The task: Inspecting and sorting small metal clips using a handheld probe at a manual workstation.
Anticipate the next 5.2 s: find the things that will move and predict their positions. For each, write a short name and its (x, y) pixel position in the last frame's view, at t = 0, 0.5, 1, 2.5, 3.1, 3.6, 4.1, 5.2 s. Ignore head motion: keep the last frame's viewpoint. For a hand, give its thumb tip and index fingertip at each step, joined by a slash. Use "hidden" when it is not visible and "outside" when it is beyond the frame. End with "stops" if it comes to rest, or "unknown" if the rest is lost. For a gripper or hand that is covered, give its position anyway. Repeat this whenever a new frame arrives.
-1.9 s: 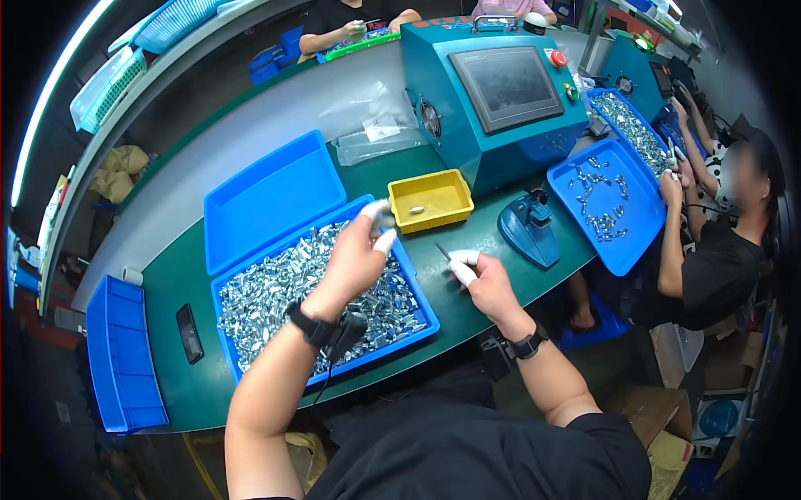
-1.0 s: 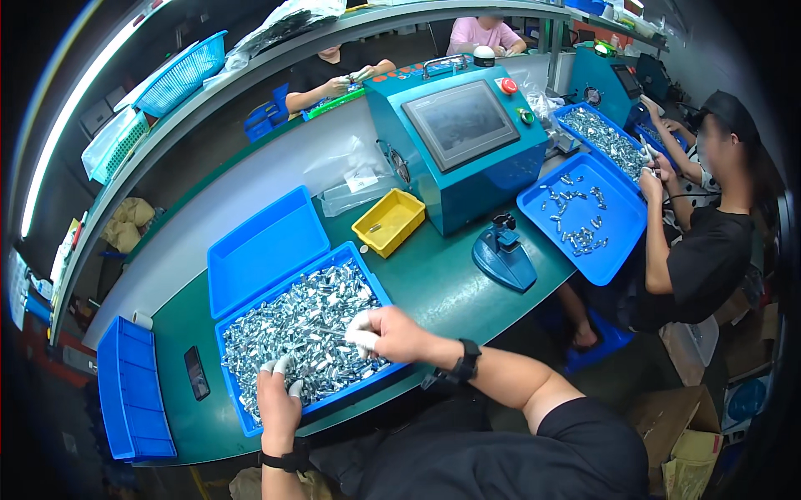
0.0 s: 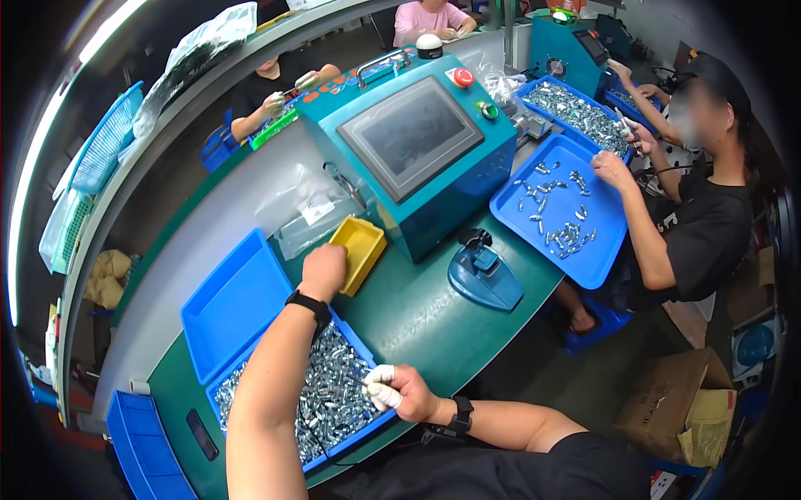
thin metal probe: hidden hidden hidden (459, 291) (436, 312) (371, 358) (222, 445) (191, 388)
left hand: (338, 263)/(339, 263) (357, 122)/(351, 119) (372, 68)/(364, 58) (373, 46)/(373, 35) (328, 92)/(322, 70) (161, 493)/(139, 455) (242, 447)/(235, 436) (228, 412)/(225, 404)
right hand: (371, 387)/(367, 391) (390, 366)/(384, 372) (416, 336)/(408, 344) (471, 303)/(464, 310) (448, 325)/(440, 333) (383, 370)/(375, 373) (234, 453)/(237, 454) (200, 392)/(201, 396)

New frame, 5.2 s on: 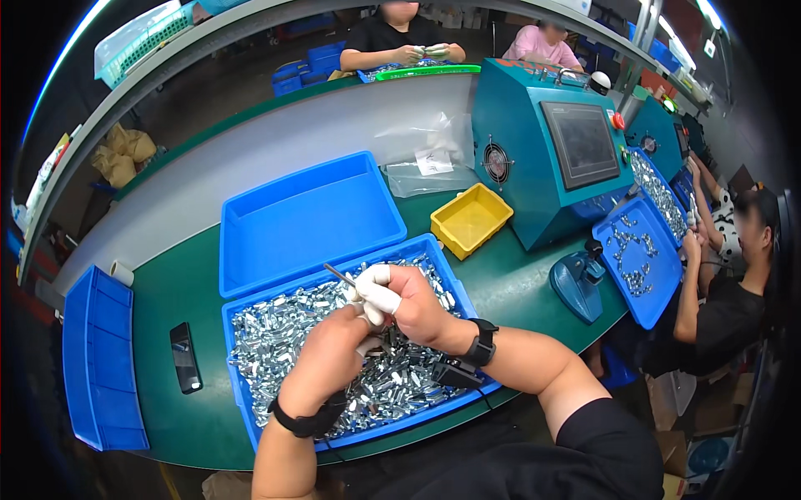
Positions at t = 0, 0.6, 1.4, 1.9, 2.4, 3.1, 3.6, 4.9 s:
thin metal probe: (339, 275) (331, 299) (384, 294) (387, 311) (366, 300) (389, 258) (358, 291) (361, 313)
small silver metal clip: hidden (305, 299) (376, 296) (381, 312) (351, 303) hidden hidden hidden
left hand: (373, 337)/(380, 322) (309, 309)/(307, 294) (375, 300)/(373, 295) (381, 317)/(376, 309) (346, 301)/(349, 299) (373, 330)/(379, 305) (339, 324)/(341, 307) (354, 320)/(346, 319)
right hand: (365, 287)/(356, 296) (359, 299)/(358, 300) (410, 296)/(411, 295) (399, 312)/(401, 315) (384, 296)/(393, 304) (418, 253)/(424, 271) (384, 285)/(392, 300) (372, 317)/(381, 334)

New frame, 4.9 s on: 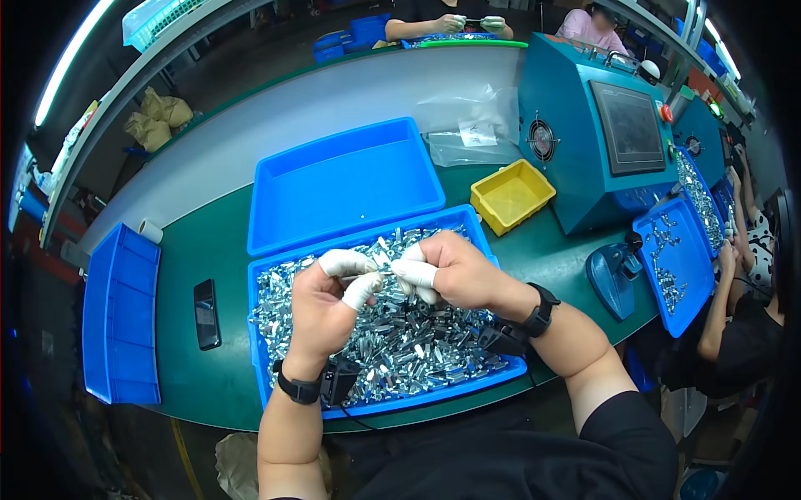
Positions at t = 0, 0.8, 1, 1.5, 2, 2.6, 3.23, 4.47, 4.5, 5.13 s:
thin metal probe: (384, 269) (395, 234) (394, 235) (387, 248) (420, 246) (436, 268) (429, 233) (448, 190) (448, 191) (470, 199)
small silver metal clip: (377, 270) (374, 169) stops
small silver metal clip: hidden hidden hidden (345, 251) (353, 263) (369, 276) (336, 249) (376, 162) stops
small silver metal clip: hidden hidden hidden hidden hidden hidden hidden (350, 210) (353, 214) (389, 234)
left hand: (376, 275)/(368, 274) (366, 287)/(377, 268) (362, 278)/(366, 265) (341, 255)/(347, 242) (387, 252)/(391, 240) (416, 270)/(413, 266) (390, 246)/(390, 239) (406, 187)/(402, 164) (408, 187)/(402, 162) (453, 200)/(447, 199)
right hand: (395, 274)/(404, 294) (426, 234)/(431, 252) (426, 235)/(432, 253) (419, 246)/(427, 260) (449, 243)/(444, 241) (463, 268)/(469, 268) (462, 228)/(459, 232) (488, 192)/(483, 204) (488, 191)/(481, 204) (486, 199)/(486, 207)

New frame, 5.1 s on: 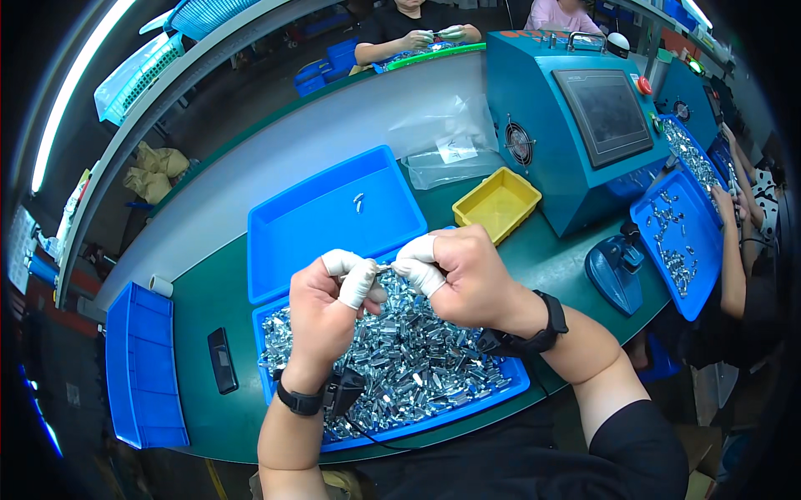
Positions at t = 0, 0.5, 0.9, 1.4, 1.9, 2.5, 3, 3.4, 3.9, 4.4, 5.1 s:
thin metal probe: (386, 266) (379, 265) (378, 260) (377, 241) (382, 240) (388, 239) (410, 271) (428, 271) (461, 221) (513, 200) (504, 215)
small silver metal clip: (378, 267) (374, 260) (363, 255) (352, 221) stops
small silver metal clip: hidden hidden hidden hidden (360, 263) (349, 244) (365, 272) (357, 265) (353, 227) stops
left hand: (370, 270)/(365, 269) (373, 260)/(369, 260) (362, 262)/(360, 267) (359, 294)/(366, 279) (354, 279)/(356, 266) (355, 248)/(359, 238) (392, 269)/(394, 263) (424, 269)/(424, 262) (403, 255)/(390, 242) (504, 321)/(496, 280) (503, 318)/(505, 281)
right hand: (402, 264)/(407, 270) (396, 263)/(405, 283) (394, 257)/(402, 272) (399, 240)/(405, 254) unknown

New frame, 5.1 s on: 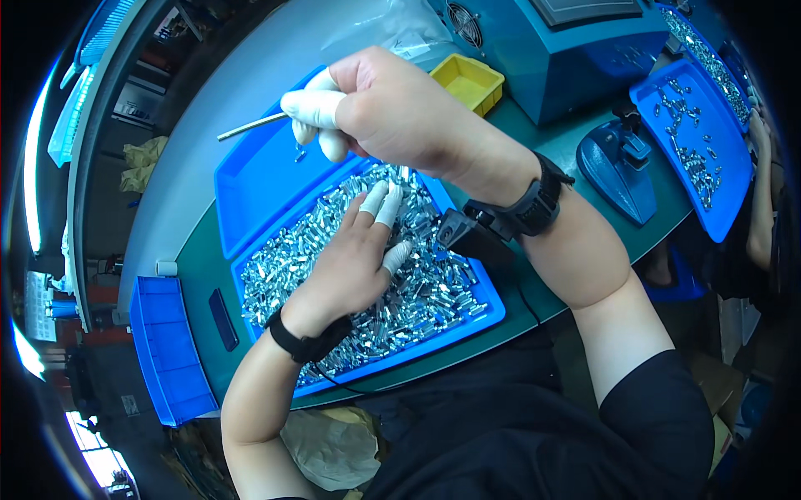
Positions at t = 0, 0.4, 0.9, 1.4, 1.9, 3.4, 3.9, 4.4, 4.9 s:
thin metal probe: (252, 125) (263, 140) (216, 179) (169, 228) (174, 234) (151, 257) (154, 268) (173, 246) (188, 229)
left hand: (399, 250)/(396, 198) (437, 315)/(441, 265) (360, 327)/(367, 285) (255, 329)/(245, 296) (236, 364)/(220, 341) (306, 318)/(281, 271) (219, 317)/(214, 294) (210, 319)/(210, 303) (211, 283)/(212, 264)
right hand: (293, 106)/(302, 139) (303, 123)/(313, 148) (242, 161)/(267, 186) (181, 216)/(211, 239) (185, 227)/(208, 245) (156, 244)/(186, 267) (160, 248)/(189, 272) unknown

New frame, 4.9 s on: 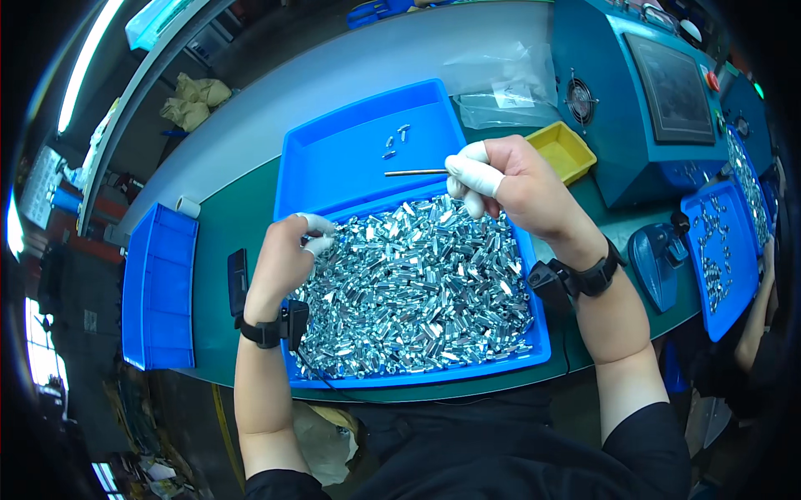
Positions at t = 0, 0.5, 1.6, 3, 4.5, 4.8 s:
thin metal probe: (416, 172) (442, 151) (403, 172) (384, 206) (340, 187) (355, 170)
small silver metal clip: hidden (405, 156) (393, 170) (355, 192) (325, 185) hidden
left hand: (323, 243)/(332, 222) (403, 162)/(409, 144) (400, 165)/(397, 165) (361, 208)/(361, 192) (325, 183)/(327, 181) (311, 194)/(307, 184)
right hand: (452, 164)/(457, 193) (473, 150)/(479, 174) (417, 167)/(422, 197) (417, 198)/(415, 232) (366, 178)/(363, 206) (381, 170)/(374, 195)

